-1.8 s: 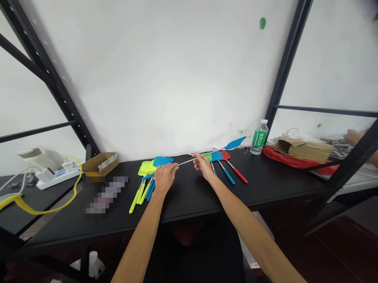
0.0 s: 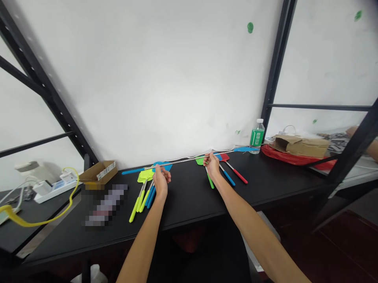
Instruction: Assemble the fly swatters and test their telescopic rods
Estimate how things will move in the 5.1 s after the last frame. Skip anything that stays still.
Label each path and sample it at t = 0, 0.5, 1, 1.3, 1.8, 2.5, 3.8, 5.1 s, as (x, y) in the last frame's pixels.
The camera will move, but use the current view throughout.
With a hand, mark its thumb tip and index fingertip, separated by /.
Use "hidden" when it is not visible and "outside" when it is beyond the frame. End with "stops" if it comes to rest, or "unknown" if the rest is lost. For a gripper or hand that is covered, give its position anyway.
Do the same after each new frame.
blue telescopic fly swatter: (189, 160) (182, 163) (180, 163) (178, 164) (162, 168) (161, 168) (156, 172) (163, 173)
left hand: (158, 165)/(165, 172) (147, 170)/(151, 176) (136, 172)/(140, 175) (133, 170)/(140, 175) (149, 167)/(149, 177) (145, 169)/(147, 174) (135, 173)/(142, 175) (144, 171)/(149, 178)
right hand: (211, 150)/(207, 156) (214, 148)/(209, 155) (215, 148)/(211, 154) (216, 148)/(212, 155) (205, 152)/(201, 156) (212, 150)/(205, 156) (223, 152)/(211, 153) (219, 152)/(210, 153)

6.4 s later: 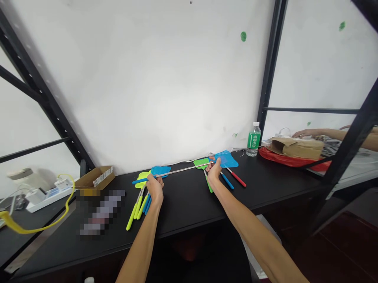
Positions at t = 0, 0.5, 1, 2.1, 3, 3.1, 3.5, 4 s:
blue telescopic fly swatter: (185, 169) (192, 167) (199, 168) (194, 171) (192, 177) (196, 177) stops
left hand: (154, 173)/(156, 182) (162, 170)/(164, 178) (175, 176)/(173, 189) (189, 185)/(184, 196) (191, 186)/(184, 198) (191, 186)/(184, 197) (189, 185)/(184, 195) (167, 185)/(167, 182)
right hand: (219, 157)/(209, 158) (216, 157)/(208, 158) (212, 156)/(203, 161) (189, 177)/(194, 171) (194, 179)/(191, 175) (194, 178)/(192, 175) (195, 178)/(191, 173) (192, 175)/(190, 173)

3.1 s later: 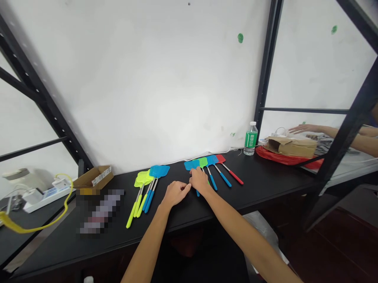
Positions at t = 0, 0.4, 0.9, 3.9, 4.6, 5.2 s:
blue telescopic fly swatter: (155, 185) (155, 185) (161, 183) (178, 164) (185, 166) (193, 165)
left hand: (190, 184)/(183, 195) (188, 183)/(183, 193) (166, 183)/(166, 181) (176, 176)/(174, 172) (181, 175)/(181, 171) (181, 177)/(181, 174)
right hand: (193, 177)/(191, 174) (193, 176)/(190, 172) (191, 174)/(189, 172) (177, 180)/(175, 181) (187, 161)/(184, 165) (196, 157)/(194, 161)

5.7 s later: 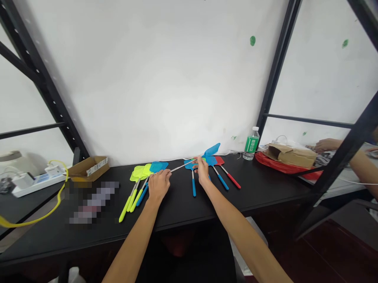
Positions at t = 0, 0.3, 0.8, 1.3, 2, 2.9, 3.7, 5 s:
blue telescopic fly swatter: (188, 164) (184, 166) (186, 166) (184, 165) (174, 170) (173, 169) (172, 169) (167, 168)
left hand: (170, 174)/(171, 172) (175, 174)/(176, 169) (176, 172)/(176, 170) (167, 171)/(168, 170) (167, 167)/(167, 181) (158, 169)/(154, 177) (156, 165)/(154, 177) (148, 165)/(147, 177)
right hand: (199, 155)/(194, 158) (185, 161)/(180, 168) (188, 159)/(183, 166) (199, 155)/(195, 161) (193, 158)/(187, 164) (202, 154)/(199, 160) stops

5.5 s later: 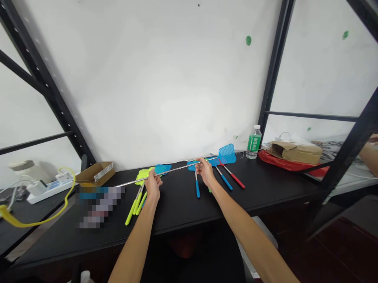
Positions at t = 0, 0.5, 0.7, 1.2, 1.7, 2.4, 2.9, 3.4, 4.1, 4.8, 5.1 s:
blue telescopic fly swatter: (165, 171) (167, 172) (166, 172) (162, 175) (160, 175) (158, 176) (160, 176) (160, 176) (171, 175) stops
left hand: (155, 168)/(154, 179) (153, 169)/(153, 179) (149, 170)/(150, 179) (149, 170)/(154, 179) (151, 169)/(155, 179) (153, 170)/(156, 180) (151, 170)/(156, 180) (151, 170)/(157, 181) (161, 169)/(165, 181) (150, 171)/(155, 181) (161, 170)/(164, 181)
right hand: (201, 157)/(196, 161) (205, 156)/(199, 161) (205, 157)/(199, 161) (207, 156)/(200, 161) (205, 157)/(199, 160) (207, 156)/(200, 160) (214, 156)/(205, 159) (216, 156)/(206, 159) (218, 157)/(210, 160) (221, 157)/(211, 161) (211, 157)/(201, 163)

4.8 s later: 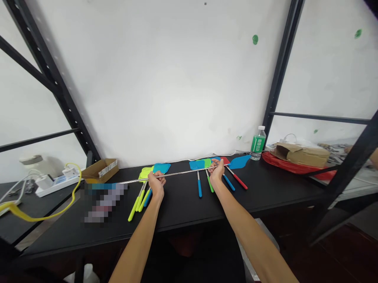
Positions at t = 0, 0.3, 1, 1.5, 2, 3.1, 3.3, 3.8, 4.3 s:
blue telescopic fly swatter: (174, 175) (175, 173) (173, 170) (172, 171) (178, 171) (179, 172) (178, 173) (177, 173) (184, 172)
left hand: (153, 169)/(158, 179) (164, 169)/(167, 179) (157, 169)/(160, 180) (163, 167)/(165, 179) (147, 169)/(154, 179) (157, 170)/(158, 180) (160, 170)/(163, 181) (160, 169)/(165, 181) (151, 172)/(155, 182)
right hand: (224, 158)/(214, 161) (214, 157)/(204, 163) (214, 155)/(210, 156) (209, 156)/(206, 160) (221, 159)/(215, 161) (220, 158)/(213, 164) (218, 158)/(211, 164) (215, 159)/(208, 164) (219, 159)/(212, 165)

